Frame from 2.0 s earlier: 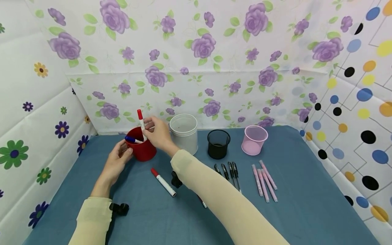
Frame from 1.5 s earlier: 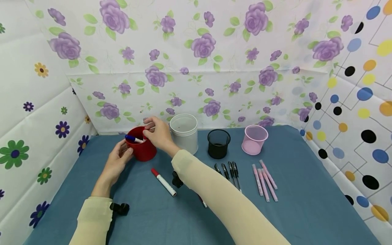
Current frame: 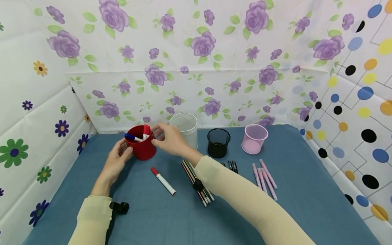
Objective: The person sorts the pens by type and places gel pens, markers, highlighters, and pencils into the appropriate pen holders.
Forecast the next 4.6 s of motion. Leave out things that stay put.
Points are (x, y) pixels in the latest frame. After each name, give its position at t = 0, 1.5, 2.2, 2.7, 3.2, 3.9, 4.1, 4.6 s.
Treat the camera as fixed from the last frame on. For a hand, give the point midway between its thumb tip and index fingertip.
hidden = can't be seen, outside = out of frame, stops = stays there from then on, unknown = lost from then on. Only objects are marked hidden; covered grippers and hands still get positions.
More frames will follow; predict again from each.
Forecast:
right hand: (151, 135) (160, 155) (159, 160) (160, 168) (161, 174) (162, 178) (163, 179) (162, 175)

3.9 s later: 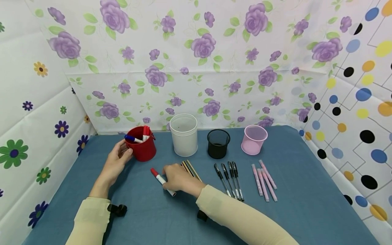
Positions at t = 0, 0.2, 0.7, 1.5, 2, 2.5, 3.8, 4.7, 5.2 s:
white marker with red cap: (162, 182) (164, 181) (164, 178) (161, 165) (161, 153) (162, 145) (156, 128) (151, 123) (149, 120)
right hand: (162, 178) (163, 180) (162, 176) (161, 164) (161, 153) (161, 145) (155, 129) (151, 124) (148, 121)

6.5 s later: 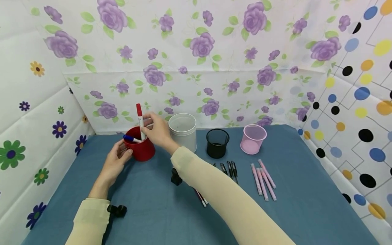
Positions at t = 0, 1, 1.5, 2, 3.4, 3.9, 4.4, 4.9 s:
white marker with red cap: (141, 122) (144, 135) stops
left hand: (129, 142) (129, 142) (129, 143) (127, 141) (127, 133) (133, 131) (149, 130) (164, 131)
right hand: (141, 122) (141, 125) (145, 123) (152, 124) (199, 132) (209, 137) (213, 140) (214, 142)

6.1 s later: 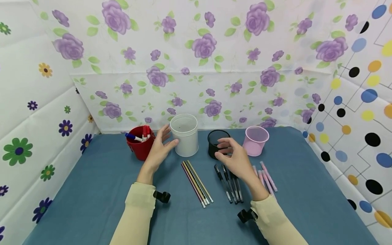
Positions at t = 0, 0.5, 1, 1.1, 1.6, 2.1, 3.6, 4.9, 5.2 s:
red pencil: (193, 185) (193, 185) (193, 185) (193, 185) (193, 185) (193, 185) (190, 185) (199, 168) (200, 158)
right hand: (214, 147) (210, 150) (202, 157) (200, 160) (192, 171) (189, 178) (192, 192) (200, 175) (201, 167)

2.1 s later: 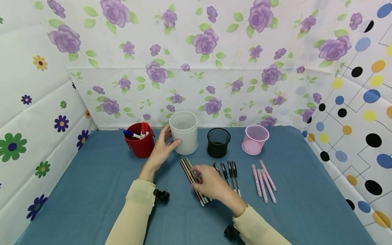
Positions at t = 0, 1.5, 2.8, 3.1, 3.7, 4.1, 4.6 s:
red pencil: (191, 183) (189, 183) (198, 167) (200, 156) (207, 143) (210, 141) (212, 130)
right hand: (188, 176) (190, 190) (199, 174) (200, 166) (204, 154) (206, 151) (207, 140)

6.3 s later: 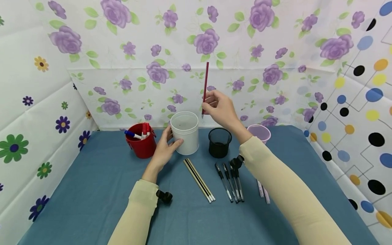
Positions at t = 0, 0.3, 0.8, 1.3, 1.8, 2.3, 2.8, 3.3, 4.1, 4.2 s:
red pencil: (205, 91) (199, 88) (194, 92) (192, 98) (189, 101) (189, 103) (189, 104) (185, 125) stops
right hand: (200, 102) (196, 100) (191, 102) (188, 107) (186, 109) (186, 110) (186, 112) (186, 111) (192, 113) (194, 115)

